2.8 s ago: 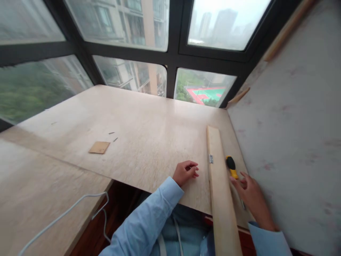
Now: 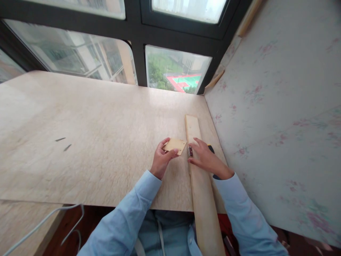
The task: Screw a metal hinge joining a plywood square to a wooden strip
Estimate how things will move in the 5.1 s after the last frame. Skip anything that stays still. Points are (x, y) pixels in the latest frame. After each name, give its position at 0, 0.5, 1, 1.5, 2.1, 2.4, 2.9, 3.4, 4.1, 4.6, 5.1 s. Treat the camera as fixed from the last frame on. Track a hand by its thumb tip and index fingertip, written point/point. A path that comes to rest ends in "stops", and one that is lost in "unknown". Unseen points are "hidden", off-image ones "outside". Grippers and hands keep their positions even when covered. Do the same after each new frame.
small plywood square: (175, 146) (172, 145) (172, 148) (178, 149) (180, 150) stops
left hand: (177, 149)/(170, 139) (174, 148)/(167, 138) (176, 152)/(167, 139) (179, 150)/(177, 146) (180, 150)/(178, 146) (180, 151)/(178, 146) (184, 150)/(180, 145) stops

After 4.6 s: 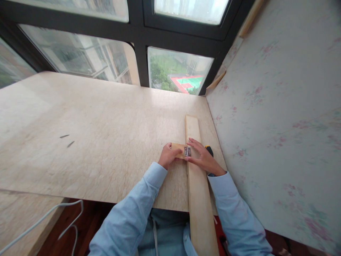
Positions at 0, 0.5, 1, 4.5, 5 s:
small dark screw: (70, 144) (70, 144) (70, 144) (163, 141) (189, 143)
right hand: (186, 158)/(185, 143) (184, 159)/(183, 145) (184, 159)/(184, 144) (160, 146)/(159, 132) (190, 144)/(192, 129)

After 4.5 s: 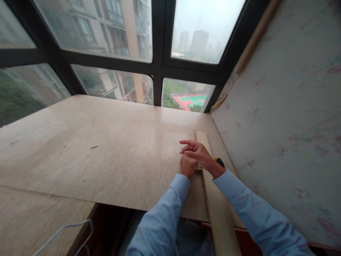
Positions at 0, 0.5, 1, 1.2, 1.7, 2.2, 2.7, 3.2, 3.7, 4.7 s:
yellow and black screwdriver: (220, 163) (220, 163) (220, 163) (220, 163) (220, 163) (220, 163) (220, 163) (220, 163) (220, 163) (231, 150)
small dark screw: (184, 150) (205, 153) (205, 153) (204, 154) (203, 156) (201, 157) stops
right hand: (183, 154)/(180, 143) (206, 154)/(206, 141) (206, 154)/(206, 148) (205, 154)/(206, 150) (204, 155)/(204, 148) (202, 157)/(202, 147) (203, 157)/(198, 151) (200, 158)/(198, 153) (221, 155)/(221, 153) (234, 147)/(231, 143)

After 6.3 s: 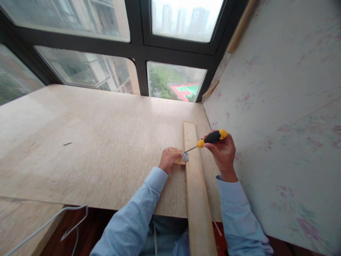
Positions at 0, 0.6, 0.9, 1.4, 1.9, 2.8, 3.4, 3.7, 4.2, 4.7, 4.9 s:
yellow and black screwdriver: (207, 141) (195, 133) (199, 134) (197, 130) (197, 134) (199, 134) (198, 132) (198, 131) (199, 134) (199, 135) (200, 136)
right hand: (204, 144)/(214, 133) (191, 136)/(192, 119) (199, 139)/(195, 121) (194, 133)/(197, 120) (190, 136)/(200, 125) (198, 137)/(197, 121) (198, 135)/(197, 116) (193, 133)/(198, 116) (191, 136)/(199, 117) (191, 136)/(200, 126) (197, 140)/(199, 122)

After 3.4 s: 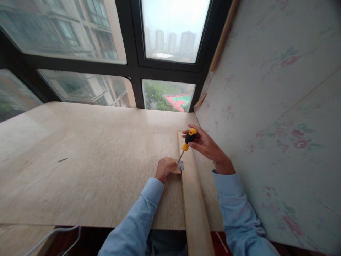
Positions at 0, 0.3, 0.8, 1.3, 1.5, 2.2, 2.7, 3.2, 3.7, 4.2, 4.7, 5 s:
yellow and black screwdriver: (188, 141) (189, 140) (190, 142) (190, 144) (190, 145) (186, 143) (189, 143) (191, 146) stops
right hand: (189, 144)/(188, 126) (185, 142)/(188, 127) (183, 144)/(189, 127) (183, 145)/(191, 135) (188, 149)/(189, 132) (186, 144)/(188, 126) (183, 142)/(187, 133) (183, 144)/(189, 134) (184, 149)/(185, 142) (189, 149)/(187, 135) (187, 151)/(186, 133) (182, 144)/(190, 139)

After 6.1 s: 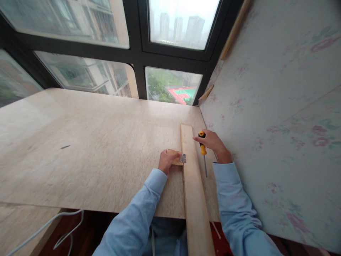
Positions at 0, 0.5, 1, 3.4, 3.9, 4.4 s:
yellow and black screwdriver: (203, 146) (204, 151) (201, 152) (196, 150) stops
small dark screw: (65, 146) (65, 146) (65, 146) (46, 152) (61, 160) (112, 143)
right hand: (194, 137)/(201, 139) (194, 145)/(200, 145) (194, 146)/(199, 145) (63, 151)/(66, 152) (80, 159)/(79, 161) (126, 145)/(129, 144)

